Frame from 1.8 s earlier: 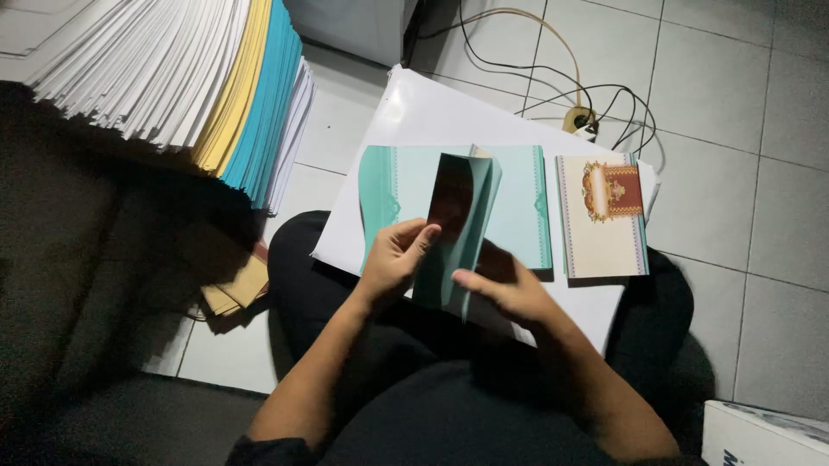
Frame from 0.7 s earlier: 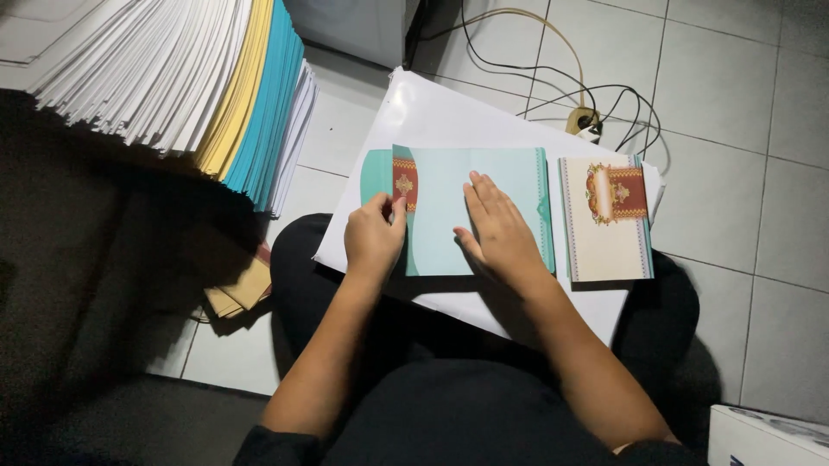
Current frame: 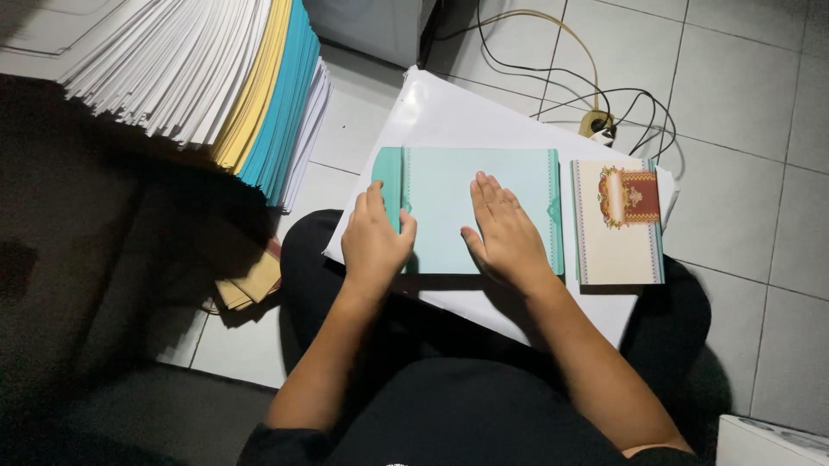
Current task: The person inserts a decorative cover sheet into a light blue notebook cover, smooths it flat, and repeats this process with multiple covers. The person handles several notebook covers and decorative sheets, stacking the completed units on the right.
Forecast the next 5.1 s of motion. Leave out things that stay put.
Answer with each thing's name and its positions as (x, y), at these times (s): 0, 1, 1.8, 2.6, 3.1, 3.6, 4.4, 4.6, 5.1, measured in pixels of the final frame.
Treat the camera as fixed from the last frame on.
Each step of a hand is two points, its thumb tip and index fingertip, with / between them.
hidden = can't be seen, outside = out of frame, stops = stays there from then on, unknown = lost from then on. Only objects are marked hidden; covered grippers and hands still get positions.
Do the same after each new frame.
teal and cream folding card: (618, 223) (618, 223) (618, 223) (618, 223) (618, 223) (618, 223) (647, 211) (553, 209) (476, 228)
left hand: (401, 216)/(379, 184) (459, 203)/(424, 159) (452, 181)/(409, 146) (454, 201)/(408, 168) (460, 215)/(445, 171) (469, 211)/(443, 167) (449, 209)/(445, 185) (461, 213)/(483, 203) (456, 225)/(465, 231)
right hand: (461, 230)/(473, 185) (463, 191)/(475, 150) (468, 233)/(475, 192) (460, 203)/(475, 163) (467, 186)/(473, 147) (545, 228)/(542, 214) (662, 215)/(656, 233) (605, 223)/(600, 237) (476, 257)/(500, 213)

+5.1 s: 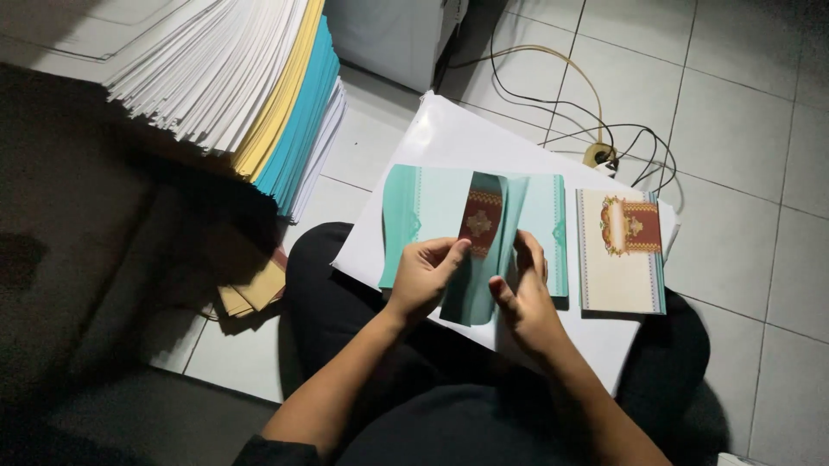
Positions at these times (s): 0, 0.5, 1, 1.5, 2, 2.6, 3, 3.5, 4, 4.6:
teal and cream folding card: (486, 247) (491, 231) (493, 230) (489, 229) (470, 230) stops
left hand: (466, 243)/(475, 250) (415, 224)/(414, 238) (421, 219)/(419, 232) (450, 233)/(408, 201) (413, 235)/(416, 201) (466, 228)/(435, 186) (467, 226)/(433, 184) (466, 212)/(425, 171) (464, 211)/(437, 170) (464, 210)/(440, 170)
right hand: (487, 275)/(510, 234) (556, 257)/(572, 268) (485, 247)/(496, 216) (474, 250)/(484, 208) (474, 250)/(484, 208) (471, 208)/(483, 172) (480, 269)/(483, 229) (500, 201)/(522, 169) (478, 233)/(489, 198) (473, 227)/(477, 190)

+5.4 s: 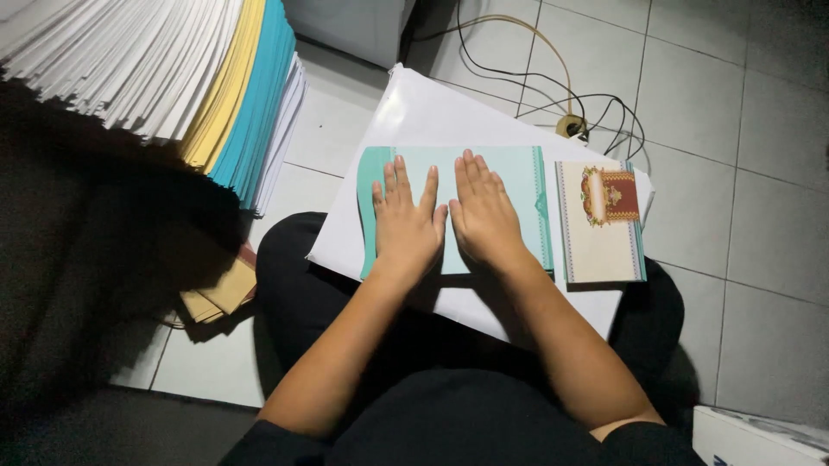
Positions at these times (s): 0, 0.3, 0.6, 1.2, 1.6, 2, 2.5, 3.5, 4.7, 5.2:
teal and cream folding card: (601, 221) (601, 221) (601, 221) (612, 221) (521, 224) (463, 235) (473, 213) (472, 213) (458, 213) (458, 213)
left hand: (445, 207)/(431, 170) (445, 224)/(424, 182) (449, 224)/(426, 181) (447, 223)/(428, 183) (477, 237)/(486, 256) (461, 243)/(470, 239) (407, 212)/(399, 220) (413, 212)/(398, 221) (447, 202)/(407, 163) (449, 204)/(407, 162)
right hand: (452, 202)/(459, 162) (451, 206)/(461, 167) (543, 220)/(542, 213) (590, 224)/(592, 234) (585, 238)/(577, 259) (465, 265)/(454, 228) (541, 229)/(545, 240) (464, 221)/(466, 189) (461, 225)/(462, 185) (451, 194)/(455, 154)

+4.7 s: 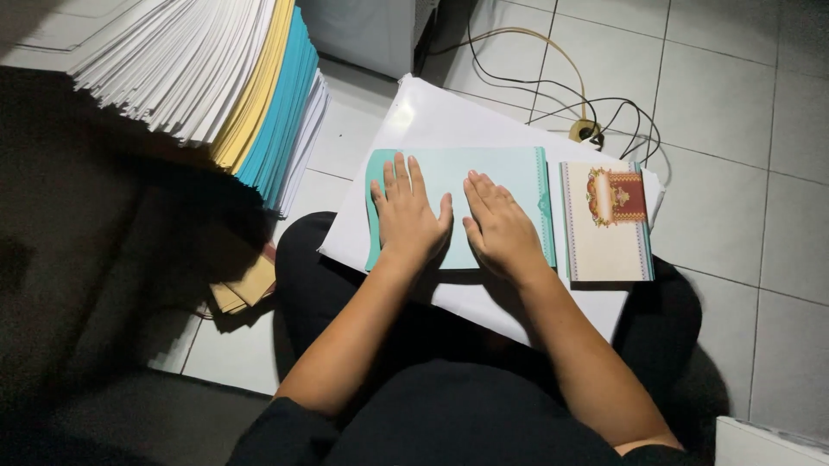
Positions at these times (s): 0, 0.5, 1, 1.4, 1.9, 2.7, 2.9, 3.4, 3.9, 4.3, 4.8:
teal and cream folding card: (606, 221) (606, 221) (606, 221) (606, 221) (606, 221) (606, 221) (606, 221) (606, 221) (606, 221) (614, 226) (513, 219)
left hand: (449, 198)/(411, 163) (450, 201)/(411, 161) (449, 201)/(413, 162) (446, 196)/(404, 160) (444, 196)/(401, 160) (454, 216)/(441, 178) (443, 187)/(416, 152) (448, 193)/(429, 161) (436, 195)/(421, 165) (430, 194)/(424, 170) (450, 211)/(470, 208)
right hand: (463, 221)/(465, 183) (454, 193)/(459, 154) (457, 218)/(461, 181) (493, 208)/(527, 174) (462, 193)/(463, 156) (459, 208)/(461, 170) (467, 242)/(468, 203) (496, 208)/(495, 179) (552, 237)/(587, 229) (582, 227)/(593, 241) (571, 219)/(569, 251)

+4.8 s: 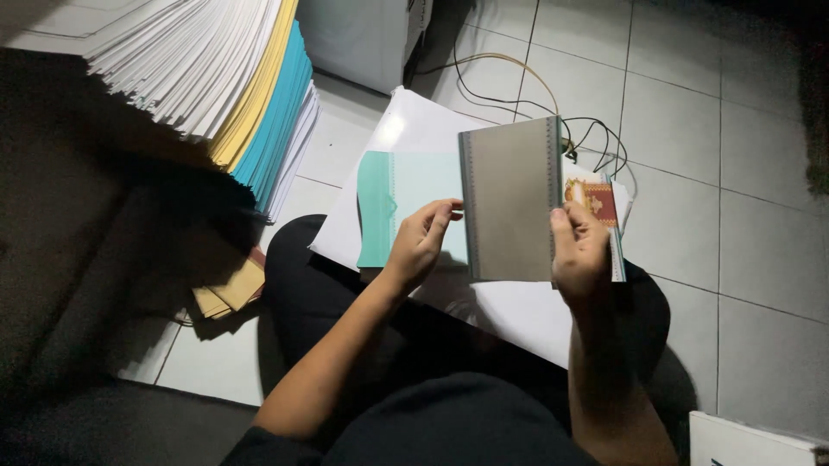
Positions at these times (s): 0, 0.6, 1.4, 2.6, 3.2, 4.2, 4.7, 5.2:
teal and cream folding card: (512, 202) (467, 211) (464, 210) (456, 210) (450, 212) (444, 209) stops
left hand: (447, 205)/(464, 204) (457, 220)/(460, 214) (405, 214)/(395, 213) (410, 216)/(371, 178) (404, 206)/(398, 190) (438, 202)/(415, 164) stops
right hand: (558, 211)/(557, 241) (494, 239)/(485, 200) (526, 232)/(535, 240) (462, 222)/(455, 190) (464, 223)/(455, 190) (460, 241)/(464, 206) (457, 190)/(478, 161) (455, 223)/(456, 187)

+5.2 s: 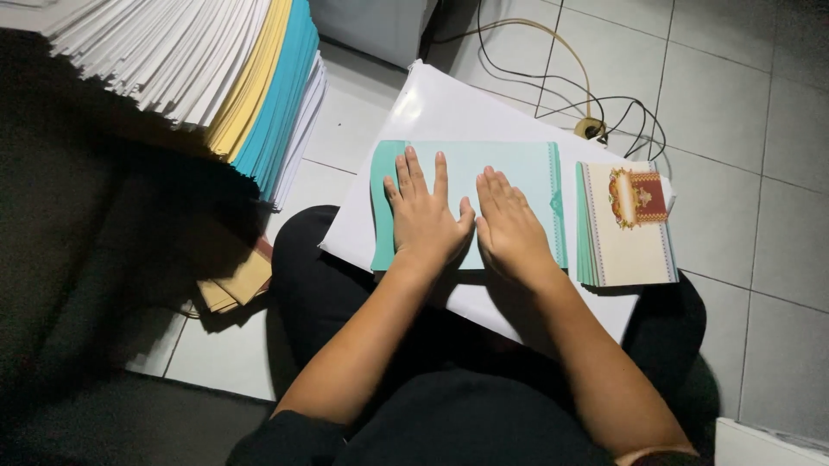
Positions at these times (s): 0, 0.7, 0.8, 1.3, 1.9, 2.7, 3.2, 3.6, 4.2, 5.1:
teal and cream folding card: (628, 224) (628, 224) (628, 224) (628, 224) (628, 224) (625, 228) (656, 213) (545, 215) (496, 205) (484, 211)
left hand: (466, 202)/(439, 157) (450, 175)/(416, 141) (450, 175)/(416, 141) (420, 190)/(382, 152) (449, 206)/(451, 187) (456, 213)/(458, 190) (457, 214)/(461, 196) (491, 227)/(503, 225) (416, 209)/(418, 208) (409, 213)/(406, 209)
right hand: (478, 220)/(480, 180) (469, 194)/(473, 156) (466, 168)/(471, 133) (511, 239)/(559, 196) (593, 246)/(622, 221) (576, 226)/(612, 224) (687, 227)/(680, 245) (583, 213)/(592, 209) (558, 243)/(563, 219) (477, 227)/(488, 186)

